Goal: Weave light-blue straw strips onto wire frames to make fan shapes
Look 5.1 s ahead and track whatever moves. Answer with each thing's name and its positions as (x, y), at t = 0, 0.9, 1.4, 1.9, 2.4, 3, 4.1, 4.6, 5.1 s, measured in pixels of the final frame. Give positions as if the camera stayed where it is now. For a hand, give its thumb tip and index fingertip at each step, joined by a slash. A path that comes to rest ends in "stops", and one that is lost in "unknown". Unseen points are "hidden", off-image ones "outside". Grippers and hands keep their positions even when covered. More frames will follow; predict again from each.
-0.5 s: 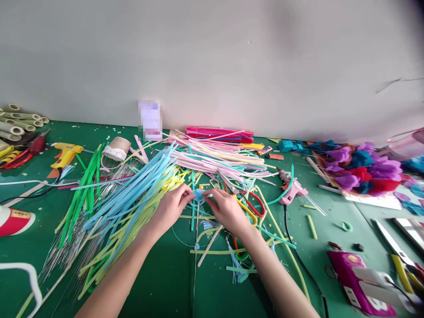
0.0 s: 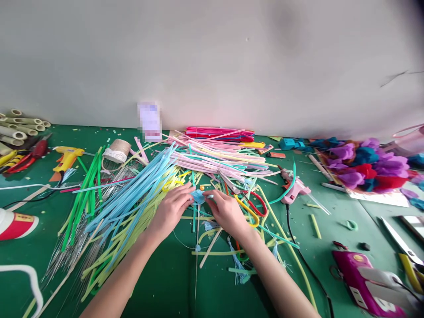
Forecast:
light-blue woven fan on wire frame: (198, 196) (198, 196) (200, 196) (198, 196) (199, 193) (201, 191) (190, 183) (185, 183) (182, 180)
left hand: (192, 201)/(197, 200) (197, 202)/(199, 194) (196, 203)/(201, 201) (194, 201)/(200, 197) (187, 201)/(189, 200) (178, 202)/(179, 206) (199, 194)/(192, 186) (195, 195)/(192, 184) unknown
right hand: (208, 199)/(203, 196) (205, 199)/(203, 195) (206, 199)/(203, 195) (200, 204)/(197, 203) (206, 197)/(204, 197) (219, 197)/(218, 198) (212, 193)/(209, 193) (205, 194)/(204, 195) (208, 183)/(208, 177)

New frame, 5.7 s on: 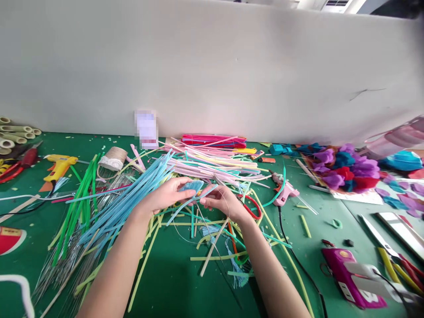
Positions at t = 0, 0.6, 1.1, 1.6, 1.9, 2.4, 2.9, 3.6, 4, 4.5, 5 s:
light-blue woven fan on wire frame: (192, 186) (196, 192) (198, 193) (197, 198) (198, 196) (202, 195) (202, 193) (206, 195) (206, 196) (206, 194) (203, 193)
left hand: (199, 192)/(201, 187) (202, 194)/(204, 189) (202, 204)/(201, 189) (203, 213)/(203, 196) (206, 207)/(205, 201) (209, 204)/(206, 206) (211, 200)/(207, 203) (215, 205)/(213, 205) (217, 205)/(212, 206) (218, 203)/(211, 205) (215, 201)/(210, 202)
right hand: (200, 202)/(200, 199) (197, 205)/(197, 207) (209, 199)/(207, 197) (206, 198)/(208, 200) (211, 199)/(207, 194) (218, 183)/(217, 186) (213, 203)/(214, 189) (214, 197)/(215, 189) (213, 192)/(216, 187) (217, 184)/(215, 194) (209, 185)/(213, 190)

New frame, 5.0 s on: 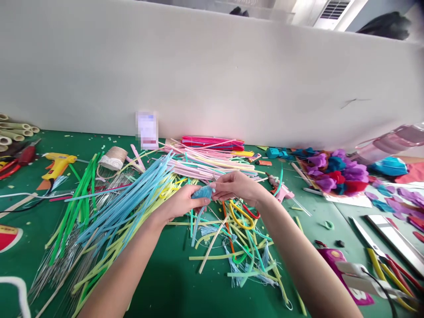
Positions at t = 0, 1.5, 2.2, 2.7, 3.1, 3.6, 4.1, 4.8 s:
light-blue woven fan on wire frame: (203, 193) (209, 179) (210, 179) (209, 181) (202, 180) (198, 184) (196, 188) (198, 200)
left hand: (214, 201)/(209, 202) (189, 201)/(182, 202) (198, 193)/(197, 187) (189, 179)/(189, 179) (198, 180)/(192, 181) (184, 182)/(183, 186) (188, 182)/(183, 190) (190, 187)/(186, 192)
right hand: (209, 185)/(213, 190) (215, 176)/(214, 177) (215, 176)/(216, 177) (209, 185)/(209, 182) (202, 183)/(200, 181) (195, 187)/(197, 188) (189, 191)/(194, 192) (191, 190)/(191, 196)

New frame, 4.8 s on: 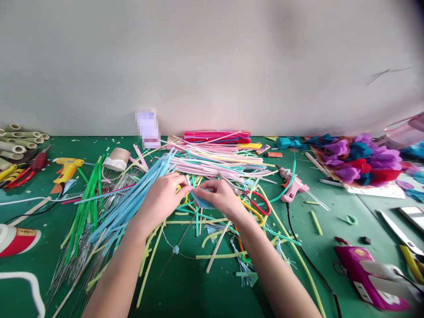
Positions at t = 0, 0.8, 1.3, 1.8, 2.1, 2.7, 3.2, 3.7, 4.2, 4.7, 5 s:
light-blue woven fan on wire frame: (201, 200) (205, 199) (204, 198) (202, 186) (199, 181) (197, 181) (183, 183) (181, 191) (184, 190) stops
scissors with red and yellow handles: (252, 203) (252, 203) (252, 203) (252, 203) (252, 203) (252, 203) (252, 203) (246, 205) (259, 208) (252, 207) (256, 193)
left hand: (192, 186)/(188, 192) (191, 176)/(191, 184) (202, 194)/(193, 198) (193, 180)/(186, 185) (191, 176)/(186, 181) (192, 174)/(194, 176) (183, 172)/(185, 173) (185, 184)/(184, 182) (189, 192)/(189, 182) (193, 193)/(193, 182) (194, 194)/(196, 184)
right hand: (193, 190)/(194, 195) (197, 192)/(197, 197) (196, 192)/(200, 188) (211, 174)/(205, 186) (212, 174)/(212, 183) (210, 172)/(210, 183) (228, 188)/(227, 191) (256, 212)/(252, 198) (251, 215)/(269, 192) (245, 220)/(266, 182) (247, 206)/(280, 164)

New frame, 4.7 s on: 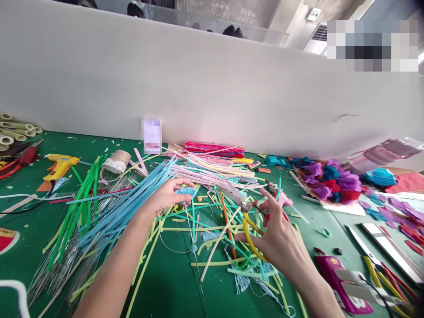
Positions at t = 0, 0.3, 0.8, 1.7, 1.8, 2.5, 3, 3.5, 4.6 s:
light-blue woven fan on wire frame: (185, 193) (186, 192) (186, 192) (187, 192) (187, 193) (187, 192) (186, 197) (184, 203) (191, 203)
scissors with red and yellow handles: (249, 214) (253, 201) (237, 208) (227, 207) (227, 207) (220, 197) (226, 200) (237, 197) (229, 212)
left hand: (195, 199)/(195, 189) (197, 200)/(197, 191) (197, 198)/(197, 191) (197, 199)/(196, 193) (197, 199)/(197, 193) (199, 199)/(199, 195) (198, 199)/(196, 197) (198, 196)/(196, 197) (202, 196)/(202, 186)
right hand: (241, 226)/(260, 192) (244, 213)/(273, 178) (235, 214)/(238, 197) (226, 214)/(222, 199) (229, 213)/(222, 198) (226, 197)/(222, 195) (222, 198)/(226, 197) (225, 208)/(234, 187) (200, 193)/(202, 202)

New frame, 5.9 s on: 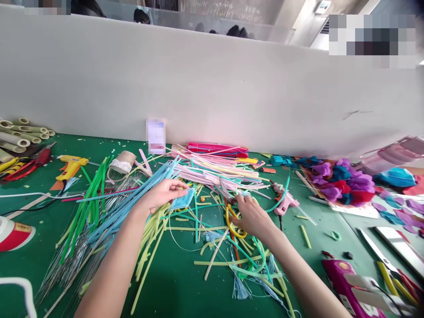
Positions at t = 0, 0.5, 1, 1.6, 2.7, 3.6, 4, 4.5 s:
light-blue woven fan on wire frame: (183, 200) (181, 200) (182, 199) (182, 199) (170, 184) (178, 185) stops
scissors with red and yellow handles: (232, 204) (253, 199) (241, 192) (295, 178) (249, 234) (197, 227) (193, 227) (193, 225)
mint-green straw strip: hidden (257, 242) (237, 264) (228, 254) hidden hidden hidden hidden
left hand: (189, 192)/(190, 189) (191, 190)/(189, 189) (244, 219)/(241, 229) (250, 228)/(249, 239) (179, 171)/(177, 177) (172, 164)/(186, 165) (163, 163)/(183, 163) (162, 165)/(178, 164)
right hand: (234, 214)/(235, 203) (253, 201)/(245, 199) (238, 193)/(232, 195) (284, 178)/(285, 171) (232, 283)/(243, 214) (188, 236)/(200, 217) (187, 236)/(193, 216) (195, 232)/(194, 217)

